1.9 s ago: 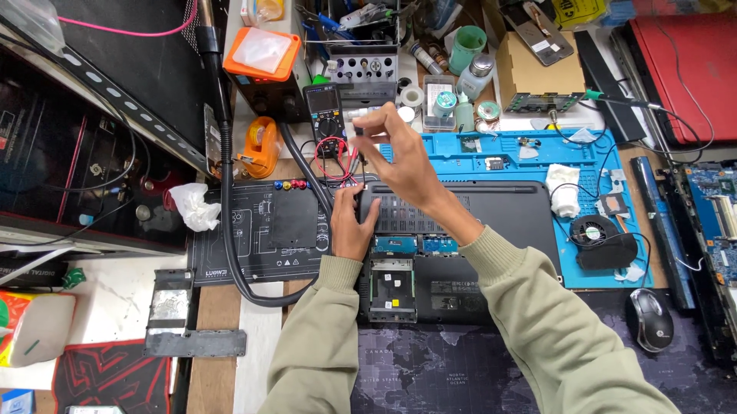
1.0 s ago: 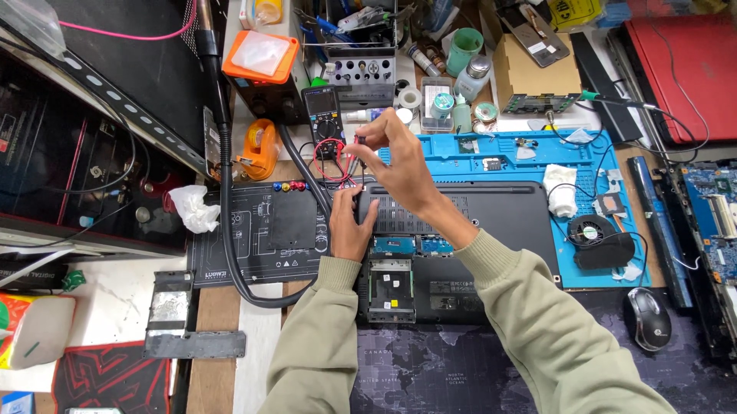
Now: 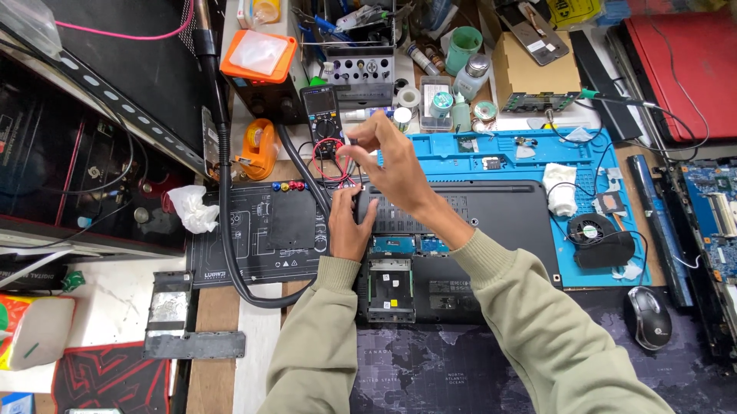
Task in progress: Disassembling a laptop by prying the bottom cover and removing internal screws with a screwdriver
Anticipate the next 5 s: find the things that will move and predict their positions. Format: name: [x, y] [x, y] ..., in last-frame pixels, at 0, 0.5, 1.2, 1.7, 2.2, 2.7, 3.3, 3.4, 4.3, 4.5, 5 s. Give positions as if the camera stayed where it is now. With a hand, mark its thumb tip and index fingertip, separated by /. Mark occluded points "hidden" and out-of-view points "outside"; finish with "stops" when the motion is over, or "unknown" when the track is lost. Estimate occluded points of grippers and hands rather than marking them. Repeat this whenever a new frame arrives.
black precision screwdriver: [357, 152] [354, 153] [359, 149] [360, 153] [359, 147] [363, 152] [353, 151] [355, 156] [359, 153] [367, 155] [428, 167]
right hand: [343, 149]/[350, 133] [348, 146]/[347, 131] [357, 140]/[354, 126] [347, 149]/[355, 133] [352, 138]/[353, 124] [347, 144]/[359, 129] [345, 140]/[345, 129] [342, 148]/[347, 136] [357, 158]/[358, 133] [363, 169]/[369, 136] [441, 173]/[431, 161]

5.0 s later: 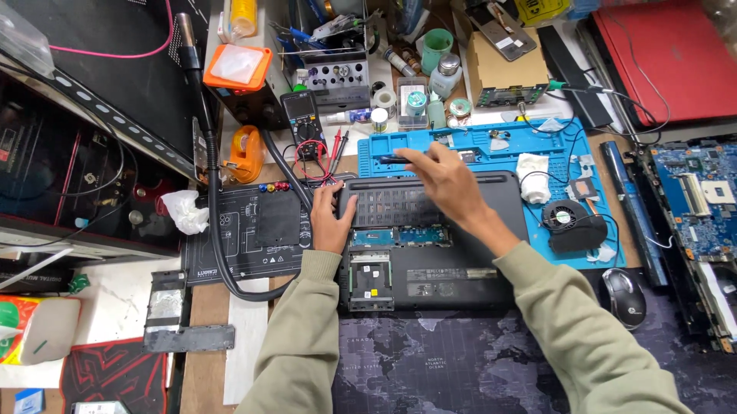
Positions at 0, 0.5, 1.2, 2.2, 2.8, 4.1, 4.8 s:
black precision screwdriver: [397, 160] [432, 167] stops
left hand: [354, 198]/[341, 182] [353, 198]/[343, 182] [371, 167]/[374, 155] [364, 175]/[377, 155] [366, 175]/[381, 165] [365, 176]/[376, 170] [366, 176]/[376, 170]
right hand: [409, 165]/[400, 155] [440, 175]/[442, 166] [450, 173]/[450, 168] stops

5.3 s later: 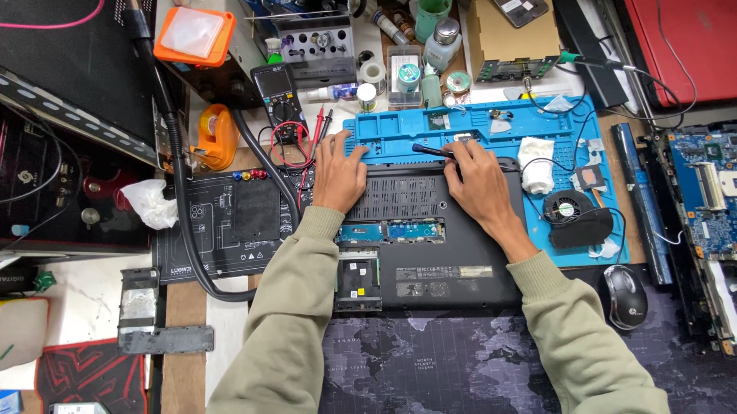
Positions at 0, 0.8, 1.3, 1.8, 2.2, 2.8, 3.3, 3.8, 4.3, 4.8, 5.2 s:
black precision screwdriver: [432, 151] [438, 143] [437, 142] [436, 144] [434, 143] [430, 153] [489, 164] [456, 165] stops
left hand: [355, 163]/[364, 155] [374, 145]/[373, 147] [376, 145]/[379, 142] [377, 148]/[375, 145] [386, 195]/[383, 192] [389, 195]/[389, 195] [376, 190]/[382, 192] [387, 195]/[394, 189] [386, 195]/[396, 191] [388, 197]/[397, 193] [414, 207]/[387, 159]
right hand: [450, 162]/[443, 152] [447, 152]/[445, 139] [447, 153]/[443, 140] [445, 153]/[442, 141] [445, 154]/[442, 142] [442, 158]/[438, 150] [476, 162]/[474, 157] [473, 158]/[478, 147] [473, 160]/[477, 148] [470, 161]/[475, 150] [476, 158]/[479, 149]

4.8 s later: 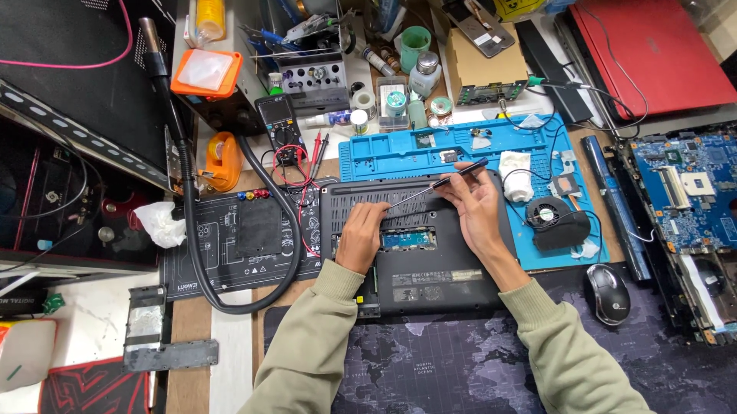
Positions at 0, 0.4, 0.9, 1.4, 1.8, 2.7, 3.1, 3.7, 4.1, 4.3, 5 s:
black precision screwdriver: [442, 182] [445, 181] [496, 163] [518, 128] [470, 141] [435, 142] [444, 135] stops
left hand: [382, 212]/[390, 208] [405, 220]/[379, 177] [402, 218]/[397, 188] [417, 206]/[411, 182] stops
right hand: [454, 176]/[458, 166] [459, 173]/[462, 165] [518, 160]/[533, 147] [515, 124]/[573, 101] [474, 132]/[496, 103] [435, 130]/[442, 108] [447, 119]/[458, 100] [443, 122]/[455, 108] [438, 123]/[452, 107] [446, 121]/[462, 107] [442, 124]/[453, 110]

